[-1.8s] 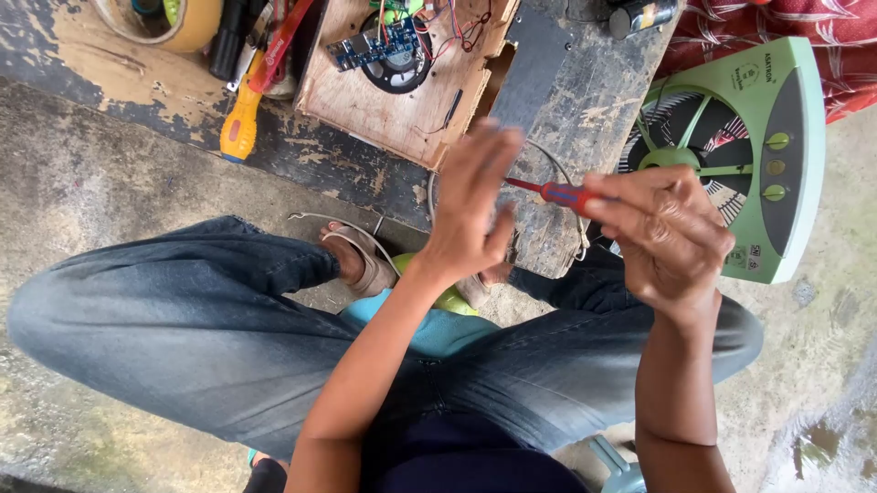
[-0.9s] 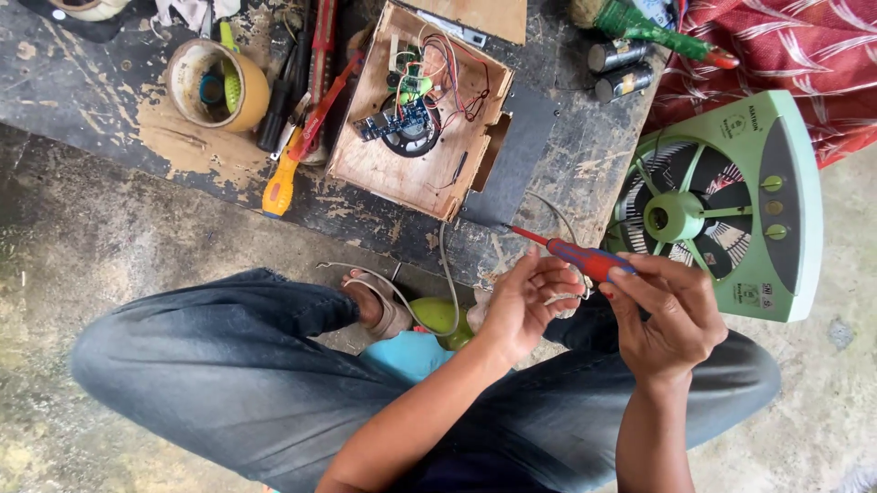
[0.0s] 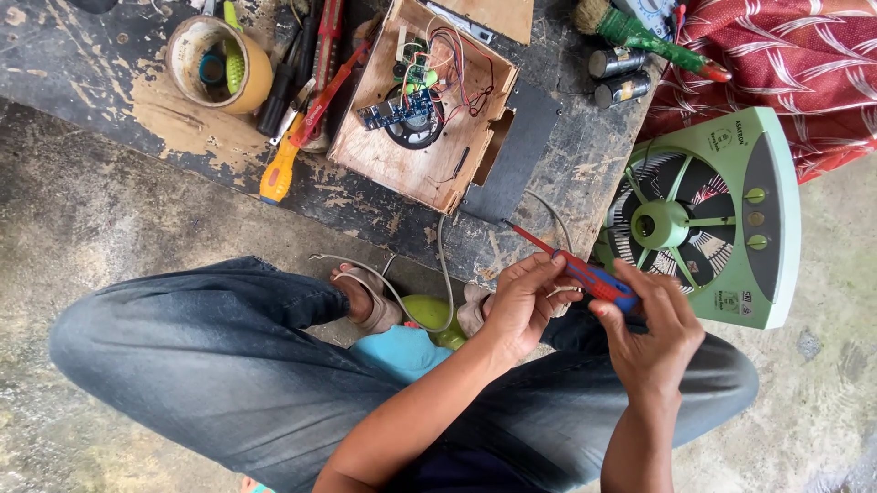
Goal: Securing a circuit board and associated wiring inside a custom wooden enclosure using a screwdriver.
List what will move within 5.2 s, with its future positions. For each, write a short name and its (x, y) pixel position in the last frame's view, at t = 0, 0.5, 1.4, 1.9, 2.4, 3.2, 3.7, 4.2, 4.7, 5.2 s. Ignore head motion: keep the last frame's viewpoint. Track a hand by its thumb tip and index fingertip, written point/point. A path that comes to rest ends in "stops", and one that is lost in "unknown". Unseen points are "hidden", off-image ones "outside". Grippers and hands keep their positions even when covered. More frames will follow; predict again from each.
red and blue screwdriver: (571, 266) (574, 271) (585, 255) (556, 214) (564, 174) (652, 166) (636, 187) (630, 190) (630, 195) (644, 205)
left hand: (561, 262)/(561, 267) (500, 218)/(481, 181) (496, 225)/(477, 185) (496, 225)/(480, 183) (511, 233)/(485, 186) (504, 223)/(467, 166) (508, 208)/(476, 166) (511, 205)/(480, 170) (508, 208)/(476, 171) (499, 210)/(471, 171)
right hand: (593, 305)/(620, 263) (589, 285)/(596, 267) (591, 271)/(598, 250) (563, 229)/(567, 210) (573, 183)/(573, 166) (656, 168)/(697, 124) (631, 195)/(664, 150) (621, 198)/(653, 153) (611, 206)/(650, 157) (650, 223)/(644, 209)

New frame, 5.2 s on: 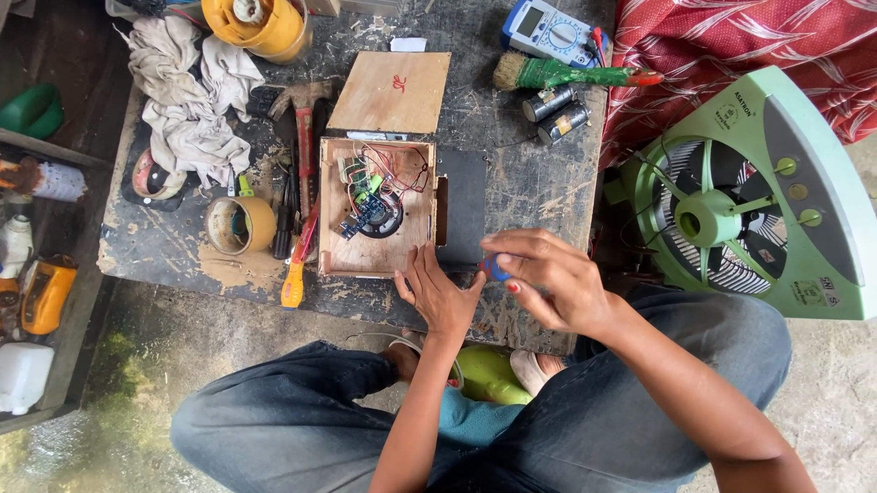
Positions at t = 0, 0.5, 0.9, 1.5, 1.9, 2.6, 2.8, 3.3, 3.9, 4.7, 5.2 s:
red and blue screwdriver: (495, 267) (485, 254) (486, 256) (495, 239) (500, 247) (495, 243) (489, 248) (493, 251) (500, 231) (501, 222) (509, 220)
right hand: (505, 282)/(497, 270) (489, 265)/(477, 260) (485, 263)/(483, 260) (497, 245)/(500, 231) (501, 250)/(495, 237) (493, 263)/(497, 246) (497, 256)/(476, 246) (505, 250)/(502, 244) (518, 224)/(494, 206) (501, 229)/(503, 199) (515, 218)/(517, 189)

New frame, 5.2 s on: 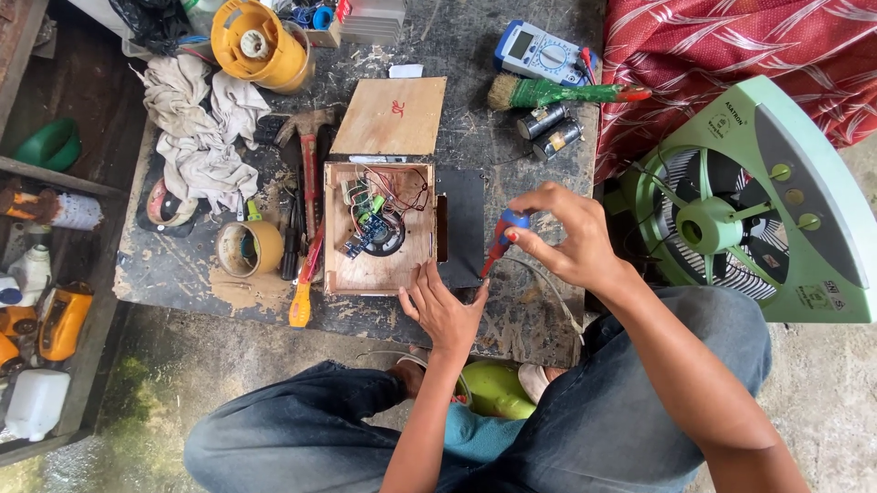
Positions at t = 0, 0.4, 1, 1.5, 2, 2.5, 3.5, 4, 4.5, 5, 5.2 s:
red and blue screwdriver: (504, 236) (482, 251) (490, 239) (547, 225) (500, 238) (464, 263) stops
left hand: (488, 275)/(433, 261) (484, 275)/(432, 261) (482, 277)/(432, 260) (486, 276)/(432, 260) (469, 294)/(427, 262) (460, 289)/(423, 261) stops
right hand: (510, 233)/(511, 205) (483, 254)/(480, 236) (484, 244)/(496, 226) (583, 187)/(563, 138) (531, 219)/(519, 184) (479, 265)/(474, 231) (476, 268)/(468, 238) stops

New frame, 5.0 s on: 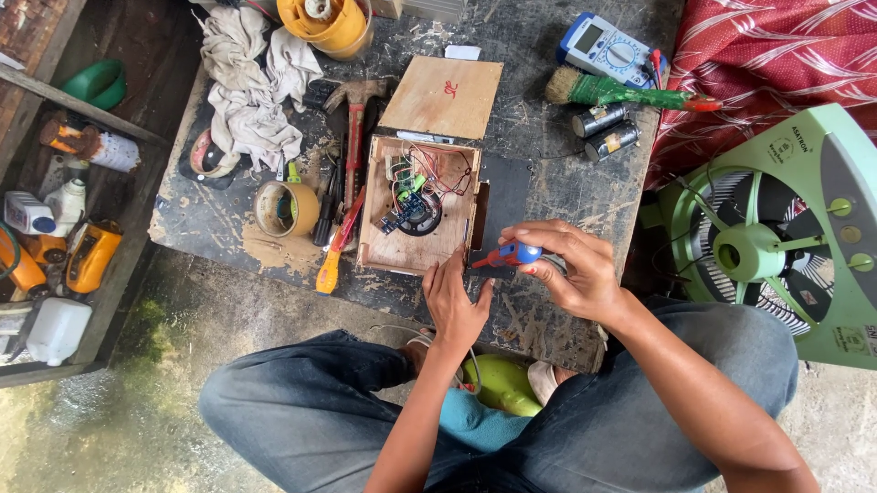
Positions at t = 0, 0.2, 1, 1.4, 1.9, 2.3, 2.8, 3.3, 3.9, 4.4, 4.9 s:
red and blue screwdriver: (507, 255) (506, 255) (477, 258) (476, 250) (467, 259) (473, 248) (473, 249) (466, 249) (468, 255) (474, 265) (483, 268)
left hand: (491, 278)/(463, 247) (491, 278)/(463, 248) (487, 273)/(462, 247) (483, 285)/(462, 245) (481, 285)/(464, 247) (481, 283)/(463, 246) (482, 284)/(463, 246) (482, 284)/(463, 246) (479, 258)/(472, 260) (482, 266)/(482, 260) (487, 267)/(483, 254)
right hand: (519, 265)/(514, 233) (520, 263)/(516, 230) (474, 273)/(475, 257) (486, 256)/(492, 234) (479, 270)/(468, 246) (473, 256)/(473, 243) (479, 258)/(470, 236) (475, 249)/(464, 238) (474, 269)/(467, 255) (458, 284)/(477, 259) (473, 284)/(470, 254)

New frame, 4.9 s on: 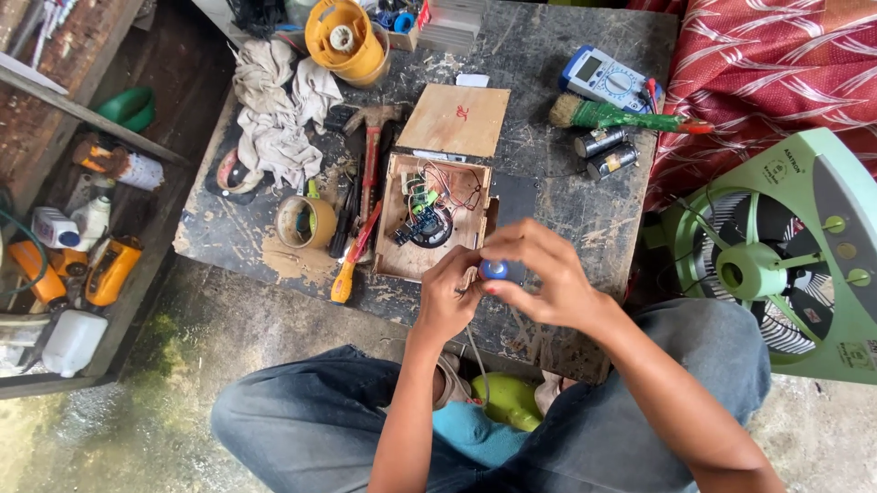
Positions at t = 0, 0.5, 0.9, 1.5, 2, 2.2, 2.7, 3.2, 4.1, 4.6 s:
left hand: (494, 273)/(490, 261) (495, 274)/(485, 263) (499, 275)/(491, 257) (492, 278)/(486, 270) (496, 280)/(485, 264) (500, 276)/(489, 265) (501, 278)/(489, 274) (494, 279)/(483, 277) (493, 271)/(488, 265) (489, 268)/(480, 271)

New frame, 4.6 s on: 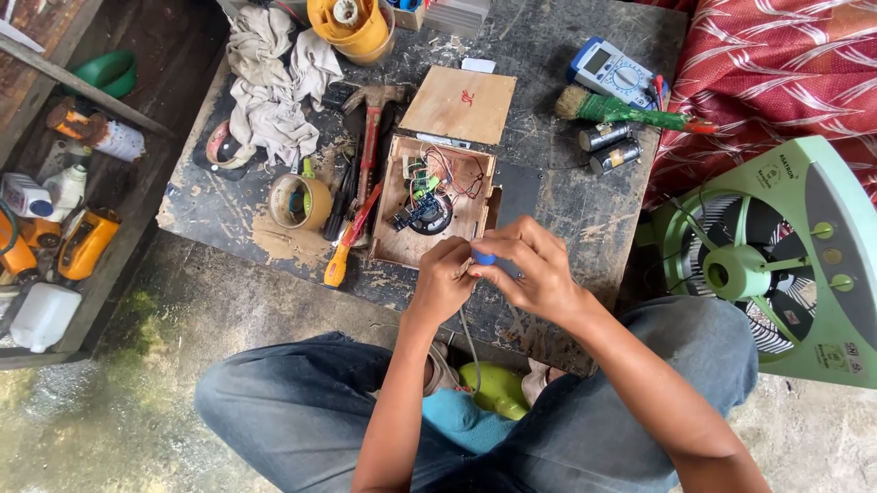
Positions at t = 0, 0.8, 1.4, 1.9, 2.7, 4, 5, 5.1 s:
red and blue screwdriver: (481, 257) (485, 258) (494, 258) (482, 267) (576, 159) (566, 147) (557, 149) (557, 149)
left hand: (491, 258)/(481, 262) (490, 262)/(483, 272) (484, 271)/(472, 246) (478, 273)/(475, 264) (487, 269)/(482, 269) (487, 271)/(477, 276) stops
right hand: (473, 266)/(474, 245) (483, 267)/(473, 247) (486, 272)/(492, 242) (484, 278)/(487, 245) (624, 140)/(626, 132) (581, 146)/(616, 116) (568, 156)/(603, 124) (567, 155)/(603, 123)

